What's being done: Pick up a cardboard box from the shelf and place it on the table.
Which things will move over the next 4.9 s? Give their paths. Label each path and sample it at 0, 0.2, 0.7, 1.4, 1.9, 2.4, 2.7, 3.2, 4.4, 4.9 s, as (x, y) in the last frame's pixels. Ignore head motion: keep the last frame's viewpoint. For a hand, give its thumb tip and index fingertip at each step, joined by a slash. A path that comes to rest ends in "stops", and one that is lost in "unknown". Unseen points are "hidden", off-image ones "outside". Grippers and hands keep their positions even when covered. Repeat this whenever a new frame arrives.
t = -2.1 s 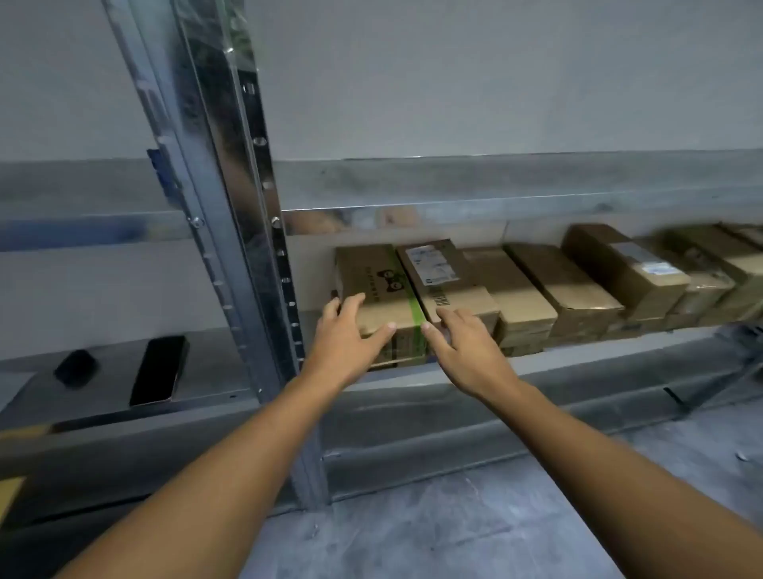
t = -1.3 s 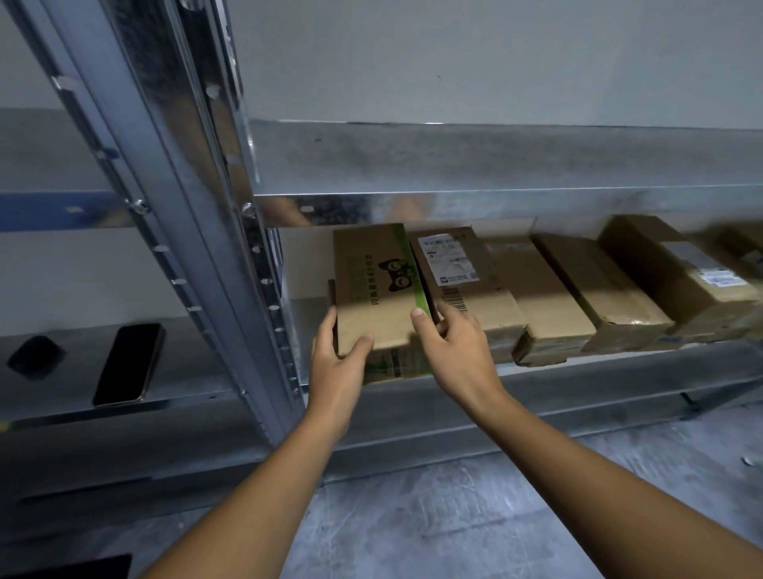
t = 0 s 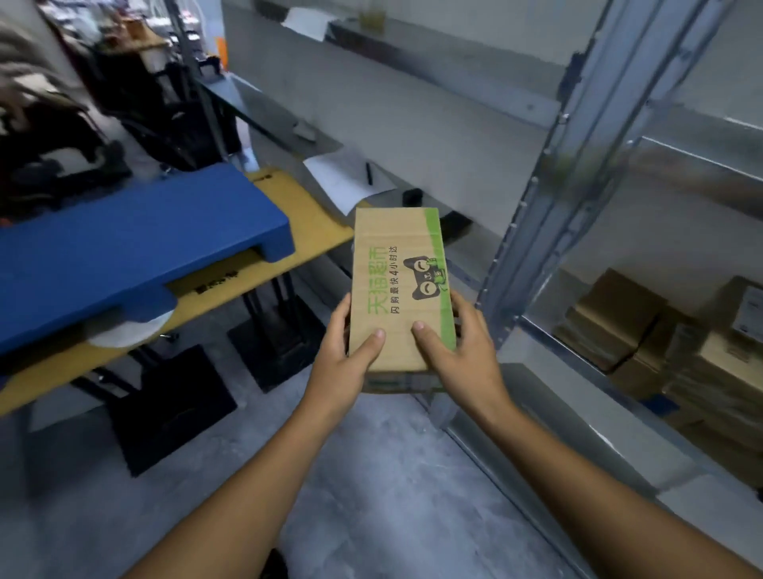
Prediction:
cardboard box with green stripe and cat logo: (402, 293) (256, 265) (5, 237) outside outside outside outside stops
cardboard box with white label and printed barcode: (760, 333) (760, 333) (760, 333) (760, 333) (760, 333) (760, 333) (760, 333) (760, 333) (760, 333) (725, 353)
left hand: (384, 332)/(360, 293) (231, 297)/(212, 269) outside outside outside outside outside (234, 247)/(246, 220) (724, 343)/(677, 327) (684, 356)/(677, 350)
right hand: (419, 325)/(439, 288) (266, 287)/(287, 249) outside/(33, 211) outside outside outside outside (279, 258)/(322, 246) outside (755, 373)/outside

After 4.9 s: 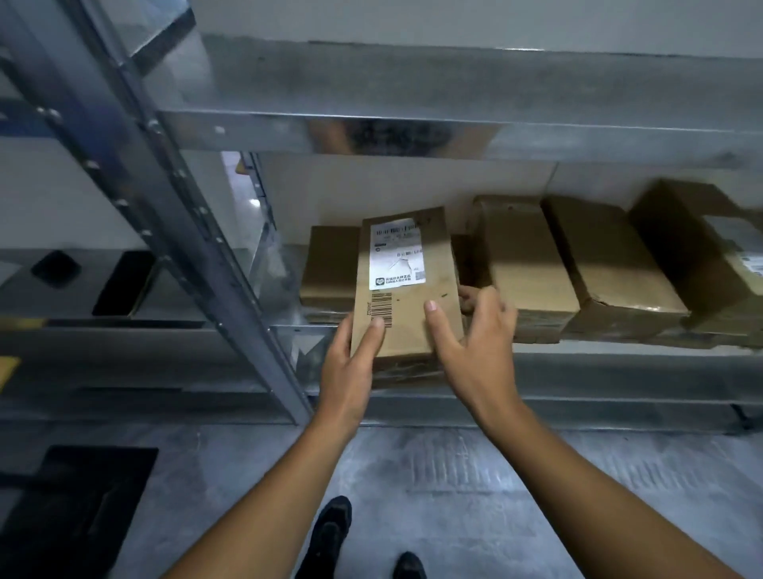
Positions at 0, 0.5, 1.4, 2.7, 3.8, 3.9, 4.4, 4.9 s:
cardboard box with white label and printed barcode: (407, 293) (269, 412) hidden hidden hidden hidden hidden hidden
left hand: (382, 318)/(382, 305) (252, 486)/(237, 457) unknown
right hand: (430, 304)/(454, 301) (292, 456)/(317, 384) unknown

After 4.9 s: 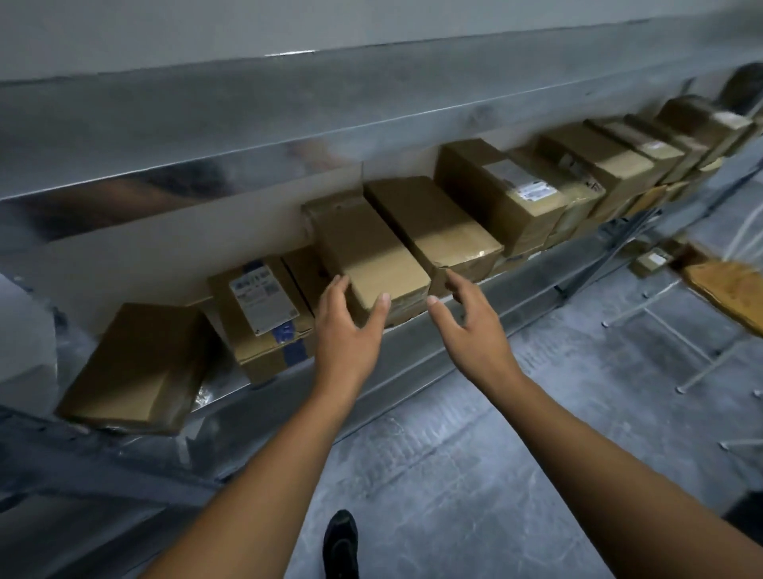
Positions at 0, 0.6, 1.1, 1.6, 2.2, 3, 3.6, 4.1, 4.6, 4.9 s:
narrow plain cardboard box with small hole: (367, 257) (369, 266) (321, 374) outside hidden hidden hidden hidden hidden hidden
left hand: (383, 291)/(347, 271) (369, 295)/(331, 276) (361, 439)/(314, 443) outside unknown
right hand: (429, 296)/(446, 268) (426, 288)/(428, 264) (367, 406)/(363, 348) outside unknown

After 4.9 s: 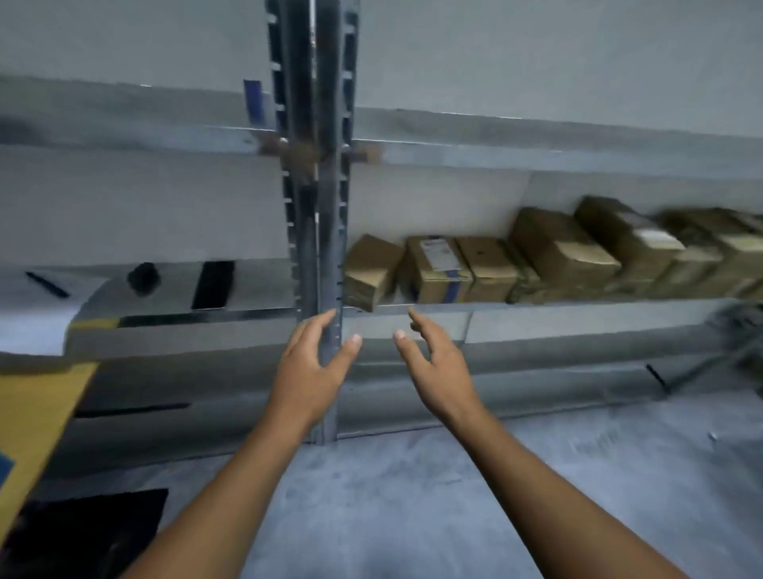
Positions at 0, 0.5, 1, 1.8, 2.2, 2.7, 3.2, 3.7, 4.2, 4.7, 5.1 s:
wide taped cardboard box: (563, 248) (563, 248) (563, 248) (582, 257) (553, 271) (438, 311) (214, 434) outside outside outside outside
left hand: (357, 334)/(338, 307) (546, 301)/(529, 280) (575, 243)/(548, 239) (580, 261)/(546, 253) (572, 283)/(533, 275) (457, 335)/(421, 329) (227, 489)/(153, 500) outside outside outside outside
right hand: (397, 331)/(409, 307) (581, 312)/(588, 301) (623, 266)/(630, 264) (634, 263)/(628, 260) (595, 273)/(580, 268) (484, 310)/(465, 289) (269, 425)/(252, 381) outside outside outside outside

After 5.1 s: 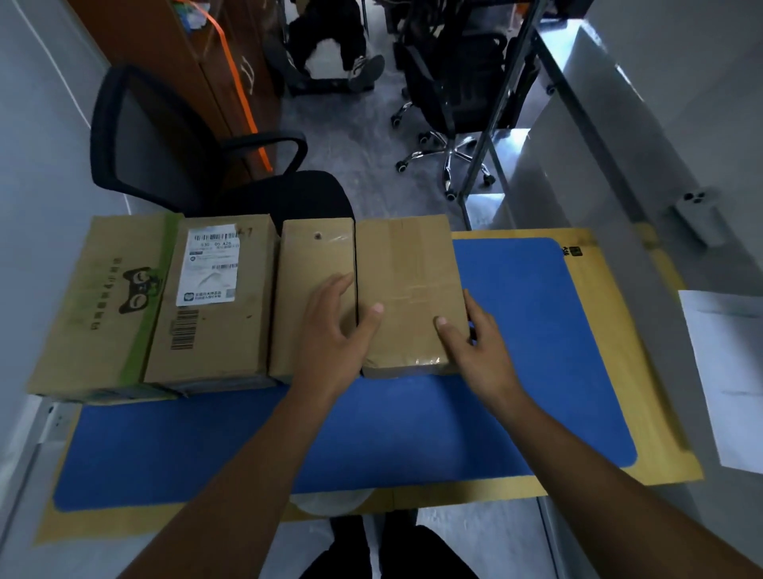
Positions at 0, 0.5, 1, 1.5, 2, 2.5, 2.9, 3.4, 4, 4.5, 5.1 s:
left hand: (376, 305)/(352, 271) (436, 316)/(418, 281) outside/(718, 537) unknown
right hand: (440, 316)/(456, 285) (495, 329)/(517, 300) outside unknown

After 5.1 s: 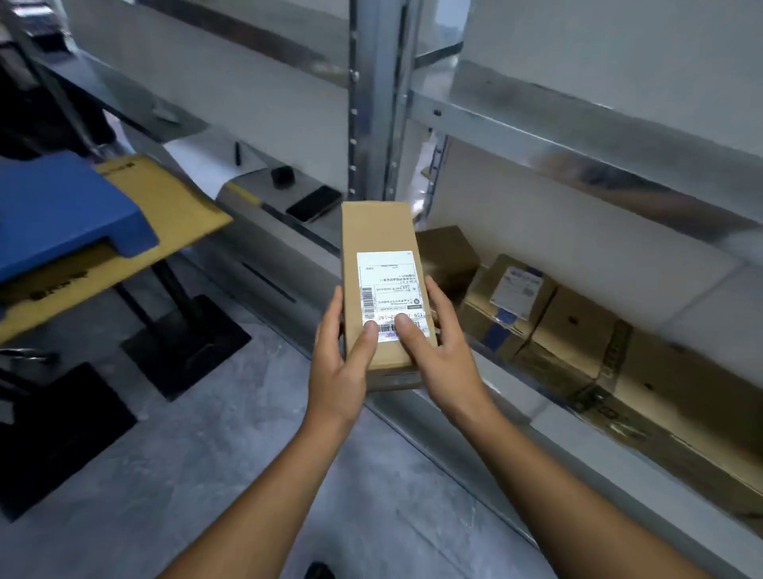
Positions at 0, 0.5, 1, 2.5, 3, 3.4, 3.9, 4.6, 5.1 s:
long cardboard box with white shipping label: (385, 289) (181, 250) (58, 166) outside outside outside outside hidden hidden
left hand: (376, 324)/(342, 284) (168, 276)/(133, 254) (54, 180)/(7, 175) outside outside outside (34, 168)/(34, 167) (316, 256)/(325, 238) (602, 426)/(609, 382)
right hand: (397, 316)/(424, 272) (188, 265)/(213, 227) (75, 176)/(94, 151) outside/(9, 143) outside outside/(9, 137) (72, 164)/(106, 162) (345, 256)/(380, 254) (665, 488)/(723, 502)

